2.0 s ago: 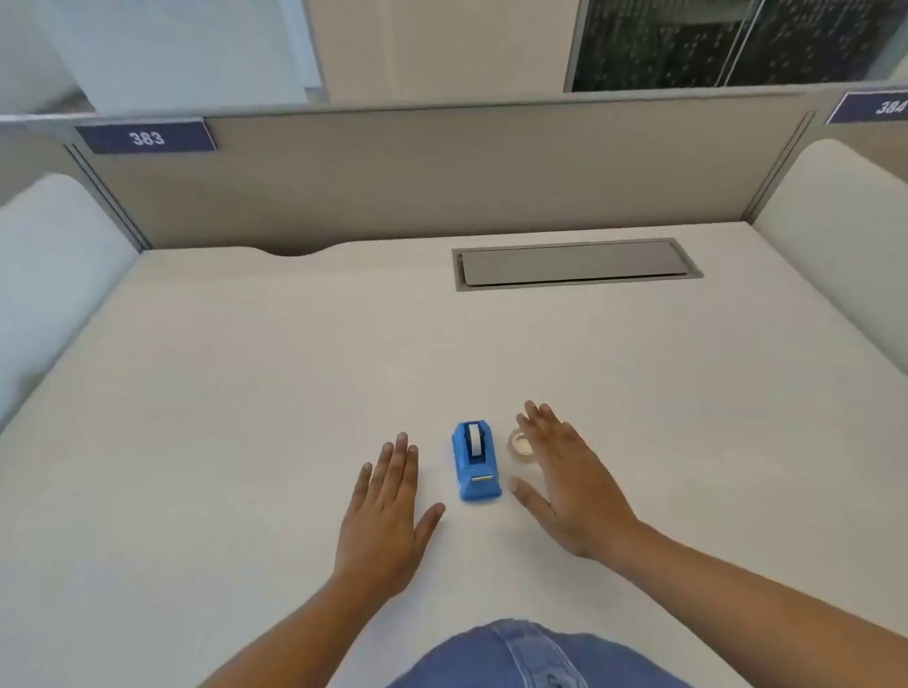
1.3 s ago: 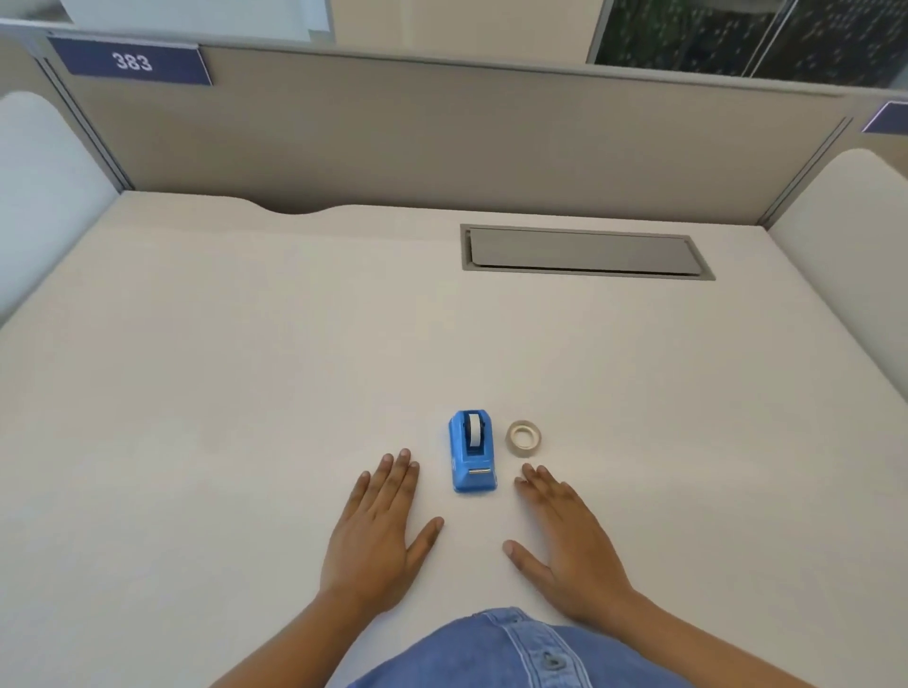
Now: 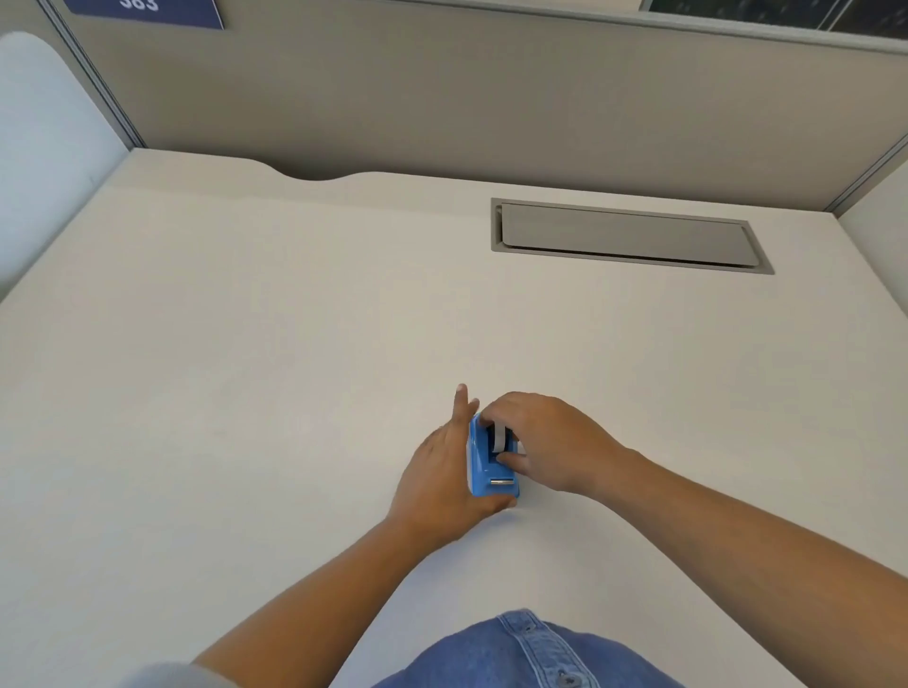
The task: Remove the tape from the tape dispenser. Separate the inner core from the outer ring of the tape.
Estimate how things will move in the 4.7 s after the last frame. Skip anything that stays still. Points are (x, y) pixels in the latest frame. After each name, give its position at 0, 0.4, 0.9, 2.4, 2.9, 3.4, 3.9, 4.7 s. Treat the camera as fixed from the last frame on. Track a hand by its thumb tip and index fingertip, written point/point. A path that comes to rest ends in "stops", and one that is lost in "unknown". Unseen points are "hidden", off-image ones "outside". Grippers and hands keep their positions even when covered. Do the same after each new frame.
white tape roll: (499, 436) (497, 434) (498, 430) (520, 493) (533, 503) (536, 505) (523, 516) (509, 492)
black plastic tape core: (492, 437) hidden hidden (505, 493) (522, 503) (523, 505) (541, 516) (530, 477)
left hand: (521, 495)/(470, 384) (520, 490)/(462, 381) (519, 491)/(463, 384) (523, 515)/(505, 480) (514, 499)/(523, 491) (506, 493)/(515, 517) (509, 508)/(524, 524) (513, 491)/(527, 442)
right hand: (499, 453)/(482, 425) (497, 445)/(477, 432) (503, 447)/(485, 433) (508, 525)/(494, 457) (510, 534)/(505, 474) (519, 543)/(523, 471) (501, 560)/(503, 480) (518, 513)/(518, 452)

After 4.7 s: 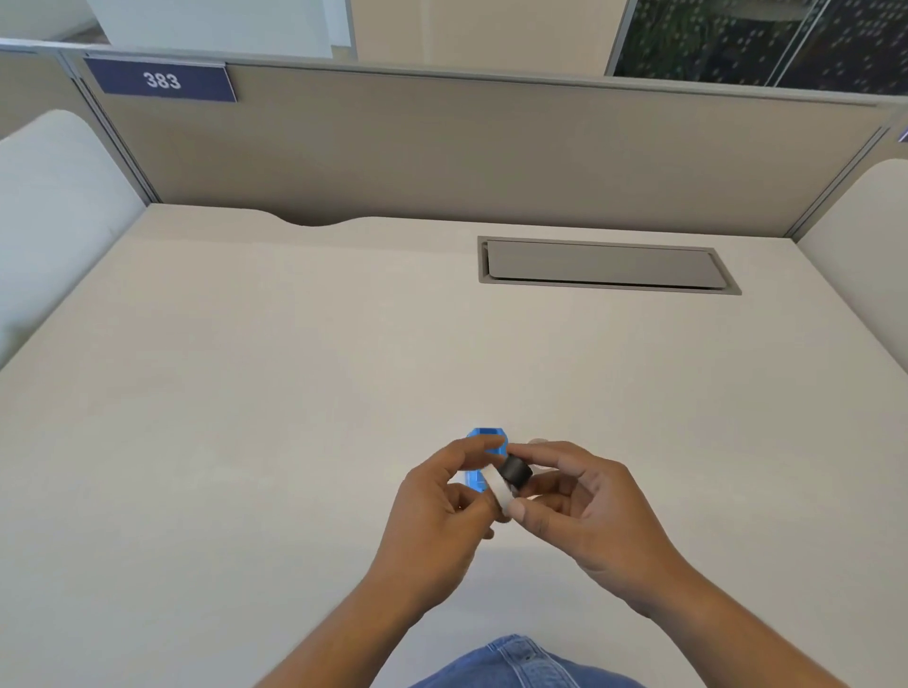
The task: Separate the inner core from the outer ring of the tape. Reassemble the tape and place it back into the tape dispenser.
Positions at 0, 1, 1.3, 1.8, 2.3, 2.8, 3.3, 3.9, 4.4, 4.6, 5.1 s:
white tape roll: (497, 488) (518, 484) (530, 457) (581, 457) stops
clear beige tape roll: (540, 450) (540, 450) (540, 450) (540, 450) (540, 450) (543, 445) (542, 462) (520, 508) (511, 512) (506, 512) (508, 490)
black plastic tape core: (515, 472) (505, 469) (489, 457) (488, 471) (490, 468) (490, 466) (502, 475) (504, 500) (501, 501) (511, 497) (511, 488)
left hand: (502, 489)/(511, 441) (511, 481)/(506, 453) (493, 460)/(478, 441) (502, 483)/(494, 461) (504, 470)/(489, 456) (492, 465)/(499, 450) (507, 484)/(499, 487) (504, 489)/(510, 495) (494, 497)/(508, 497) (490, 491)/(505, 495) (487, 488)/(500, 485)
right hand: (505, 507)/(503, 451) (516, 486)/(513, 465) (535, 462)/(545, 443) (587, 452)/(579, 449) (566, 456)/(561, 433) (540, 461)/(529, 426) (531, 487)/(541, 435) (511, 525)/(512, 460) (506, 526)/(506, 460) (513, 510)/(512, 457) (524, 492)/(518, 483)

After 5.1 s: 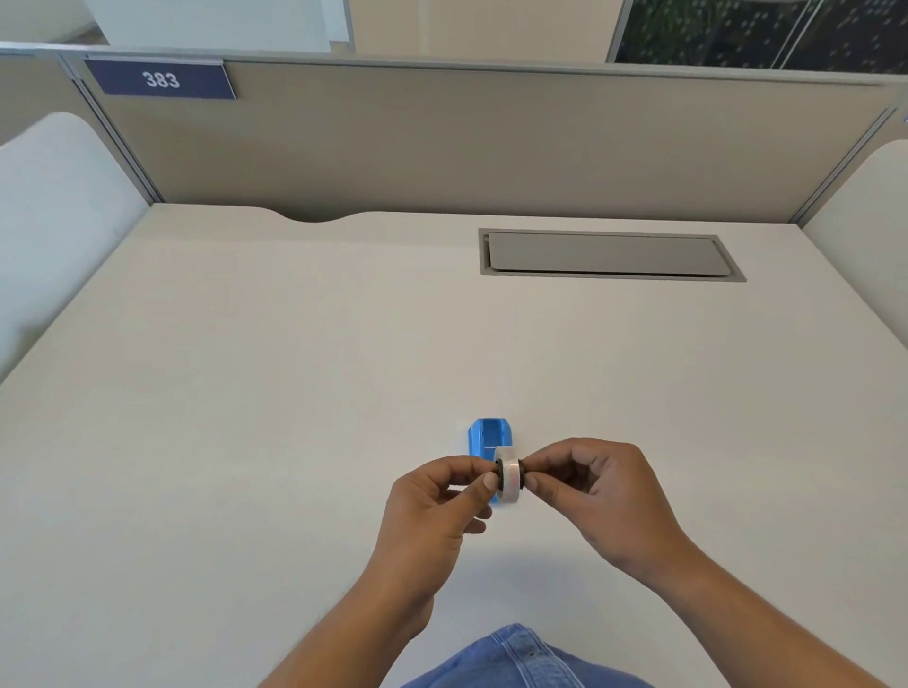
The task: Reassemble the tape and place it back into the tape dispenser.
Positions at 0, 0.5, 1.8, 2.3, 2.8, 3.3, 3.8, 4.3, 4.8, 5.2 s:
clear beige tape roll: (508, 475) (489, 423) (492, 415) (496, 423) (494, 428) (490, 429) (491, 434) stops
black plastic tape core: (514, 475) (497, 440) (487, 431) (490, 435) (488, 439) (498, 438) (499, 441) (500, 441) (500, 446) (494, 447)
left hand: (490, 475)/(502, 472) (483, 433)/(486, 432) (507, 489)/(471, 409) (508, 488)/(486, 416) (510, 492)/(489, 417) (510, 489)/(486, 414) (493, 448)/(488, 427) (476, 436)/(485, 439) (477, 428)/(486, 427) (494, 435)/(492, 438)
right hand: (526, 479)/(520, 470) (506, 442)/(503, 438) (495, 452)/(476, 407) (500, 443)/(482, 430) (496, 437)/(482, 434) (497, 445)/(488, 424) (484, 457)/(478, 421) (488, 452)/(480, 422) (491, 459)/(484, 434) (496, 446)/(496, 446)

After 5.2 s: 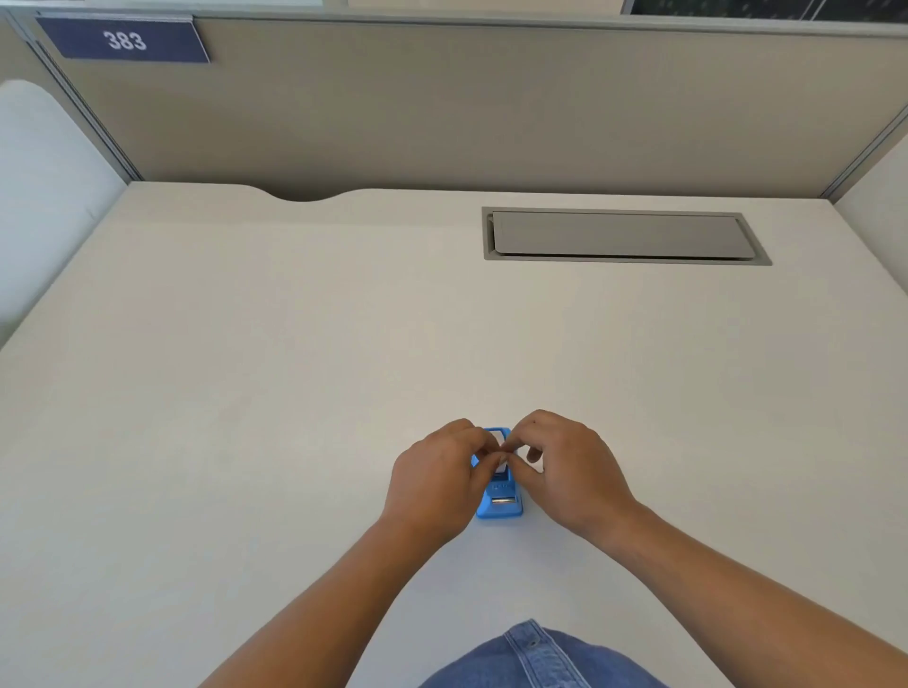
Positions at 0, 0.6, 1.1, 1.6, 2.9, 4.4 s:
left hand: (499, 445)/(496, 447) (493, 509)/(481, 418) (494, 505)/(483, 416) (494, 506)/(483, 417) (498, 505)/(482, 415) (483, 502)/(470, 453)
right hand: (502, 456)/(502, 456) (510, 491)/(504, 490) (508, 532)/(505, 528) (506, 537)/(507, 533) (500, 509)/(522, 512) (527, 530)/(524, 489)

